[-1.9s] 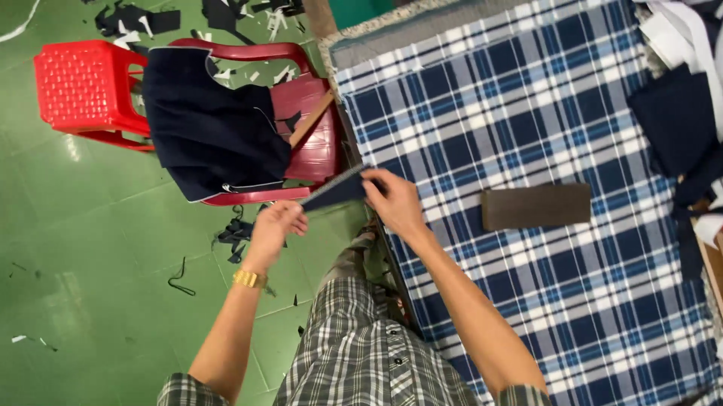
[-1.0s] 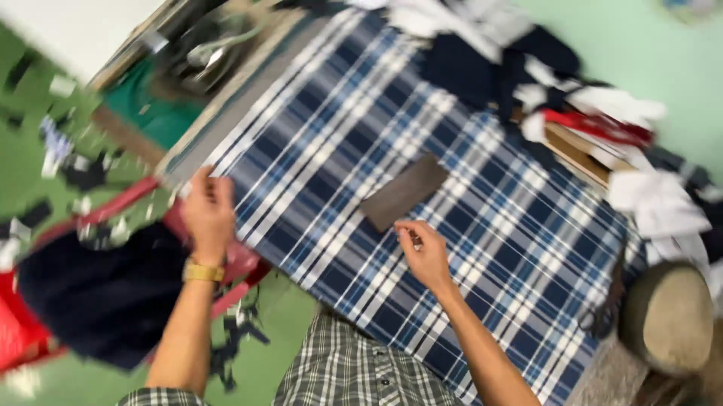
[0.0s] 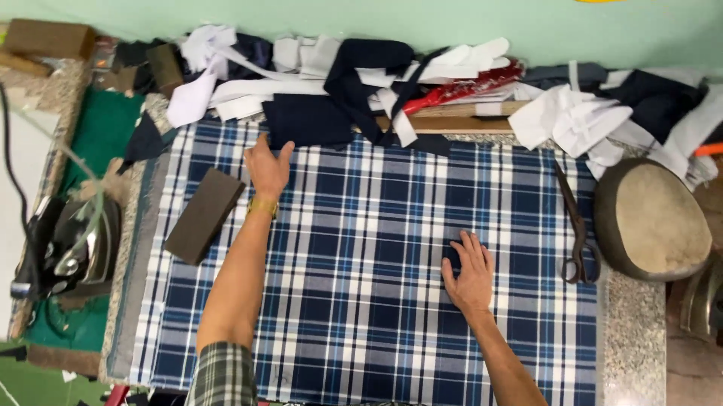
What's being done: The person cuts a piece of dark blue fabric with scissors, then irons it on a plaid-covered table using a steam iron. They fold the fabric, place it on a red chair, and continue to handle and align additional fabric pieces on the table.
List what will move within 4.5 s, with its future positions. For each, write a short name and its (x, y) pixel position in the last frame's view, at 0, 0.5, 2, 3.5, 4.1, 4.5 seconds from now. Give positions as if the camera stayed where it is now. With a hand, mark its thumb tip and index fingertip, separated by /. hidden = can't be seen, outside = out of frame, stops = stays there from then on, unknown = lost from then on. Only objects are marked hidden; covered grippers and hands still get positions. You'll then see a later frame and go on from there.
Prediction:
long navy fabric sleeve piece: (307, 120) (298, 120) (381, 294) (430, 268) (389, 336) (393, 331)
long navy fabric sleeve piece: hidden (296, 124) (400, 264) (406, 218) (401, 177) (401, 177)
left hand: (291, 146)/(267, 136) (259, 93)/(253, 95) (336, 365)/(325, 336) (359, 346)/(371, 349) (232, 347)/(238, 334) (288, 266)/(272, 258)
right hand: (444, 256)/(450, 241) (445, 256)/(452, 242) (421, 242)/(439, 226) (509, 223)/(505, 184) (569, 345)/(576, 337) (535, 305)/(541, 292)

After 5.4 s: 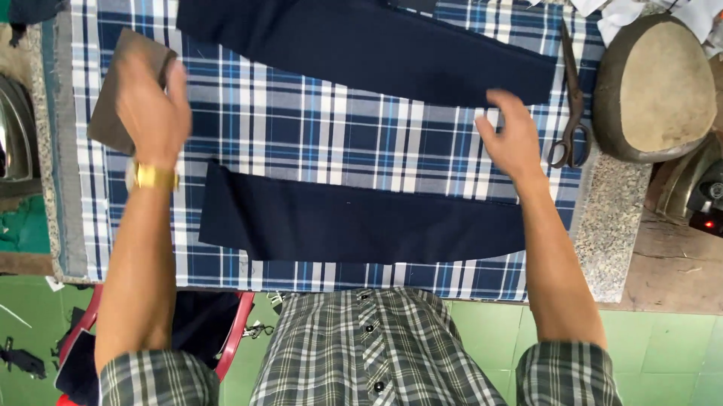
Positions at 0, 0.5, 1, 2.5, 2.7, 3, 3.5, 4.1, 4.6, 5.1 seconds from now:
long navy fabric sleeve piece: (364, 223) (362, 219) (373, 182) (370, 209) (365, 206) (365, 206) (365, 206) (366, 204) (376, 172) (375, 185)
left hand: (176, 61)/(149, 54) (226, 187)/(219, 189) (209, 157)/(193, 155) (247, 186)/(226, 165) (252, 184)/(228, 163) (238, 183)/(215, 163) (278, 185)/(253, 160) (258, 178)/(263, 153) (209, 164)/(219, 155) (245, 216)/(251, 211)
right hand: (481, 117)/(487, 94) (498, 221)/(507, 216) (549, 180)/(562, 168) (507, 200)/(517, 185) (494, 200)/(507, 178) (492, 201)/(509, 178) (429, 199)/(447, 174) (497, 191)/(499, 172) (579, 189)/(576, 173) (530, 226)/(521, 221)

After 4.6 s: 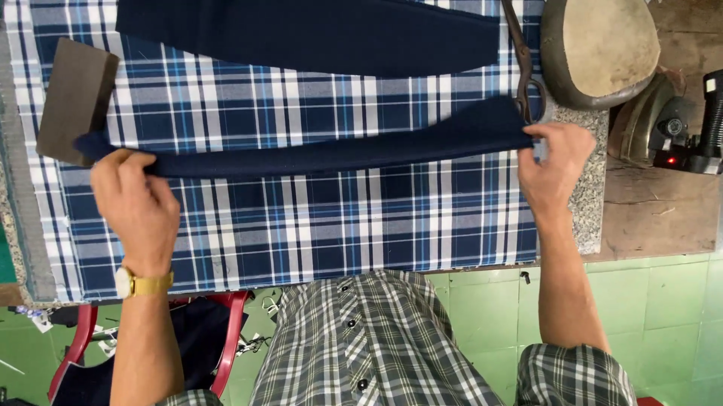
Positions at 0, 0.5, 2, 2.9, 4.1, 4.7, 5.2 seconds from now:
long navy fabric sleeve piece: (322, 156) (335, 174) (330, 187) (332, 186) (339, 187) (340, 188) (333, 172)
left hand: (140, 170)/(149, 158) (204, 225)/(209, 219) (187, 244)/(186, 241) (163, 252)/(164, 243) (189, 180)/(177, 159) (188, 182)/(182, 157) (160, 172)/(156, 166)
right hand: (533, 145)/(527, 129) (497, 194)/(487, 189) (505, 207)/(497, 201) (512, 203)/(502, 198) (535, 195)/(529, 190) (491, 177)/(496, 154) (502, 164)/(503, 161)

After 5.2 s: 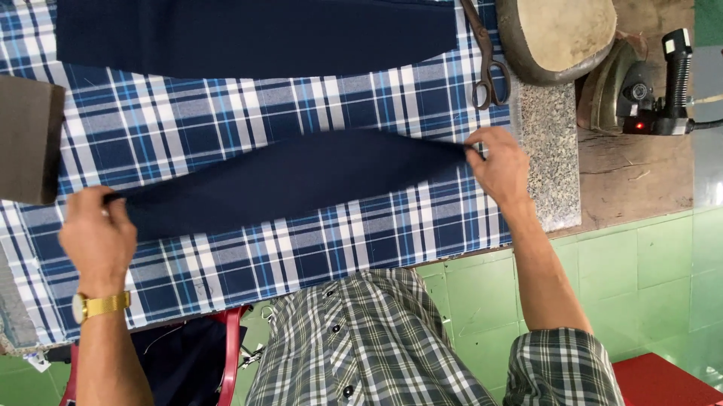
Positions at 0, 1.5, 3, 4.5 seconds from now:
long navy fabric sleeve piece: (299, 176) (290, 210) stops
left hand: (117, 198)/(111, 193) (158, 247)/(122, 234) (94, 257)/(47, 251) (180, 82)/(141, 47)
right hand: (468, 148)/(468, 144) (429, 190)/(435, 171) (442, 169)/(465, 143) (370, 93)/(381, 61)

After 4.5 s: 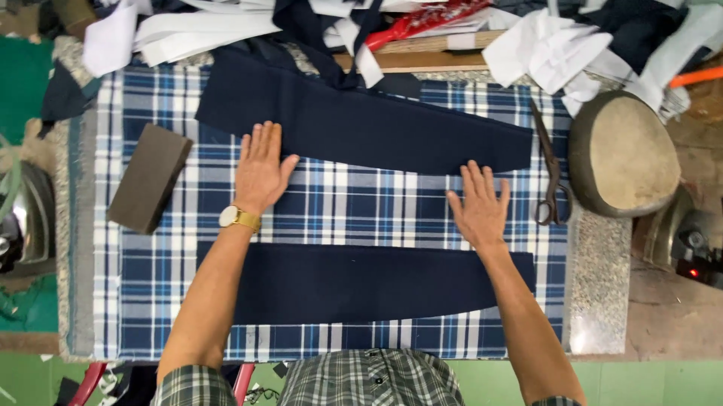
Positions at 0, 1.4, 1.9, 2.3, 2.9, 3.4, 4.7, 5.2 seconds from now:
long navy fabric sleeve piece: (361, 127) (361, 178) (355, 189) (359, 187) (411, 190) (415, 187) (350, 188) (344, 189)
left hand: (298, 156)/(277, 126) (219, 173)/(208, 169) (192, 187)/(186, 182) (230, 179)/(221, 179) (439, 221)/(436, 206) (442, 221)/(438, 210) (194, 201)/(190, 197) (196, 202)/(190, 201)
right hand: (449, 193)/(463, 168) (473, 197)/(479, 198) (479, 203)/(492, 183) (498, 209)/(510, 195) (490, 214)/(502, 200) (491, 214)/(502, 200) (499, 204)/(517, 197) unknown

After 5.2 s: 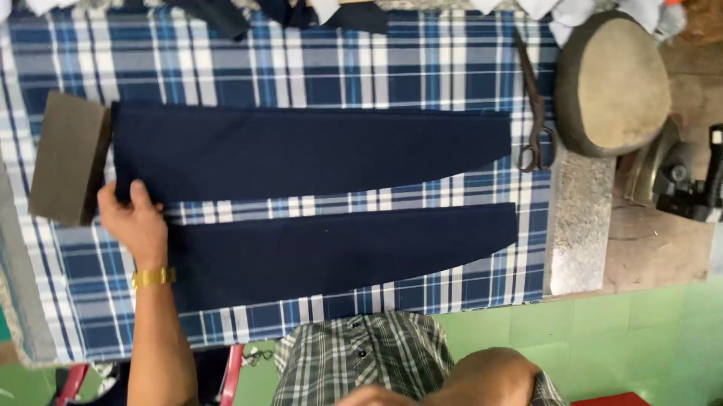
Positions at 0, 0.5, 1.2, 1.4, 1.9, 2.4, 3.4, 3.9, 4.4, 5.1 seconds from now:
long navy fabric sleeve piece: (311, 152) (315, 159) (313, 154) (306, 155) (272, 157) (261, 154) (314, 148) (309, 154) (316, 170) (322, 171)
left hand: (135, 183)/(128, 182) (137, 186)/(132, 188) (138, 182)/(131, 182) (139, 181)/(131, 182) (136, 183)/(129, 180) (135, 182)/(130, 180) (132, 177)/(129, 174) (142, 180)/(134, 184) (142, 197)/(141, 216) (139, 207)/(131, 205)

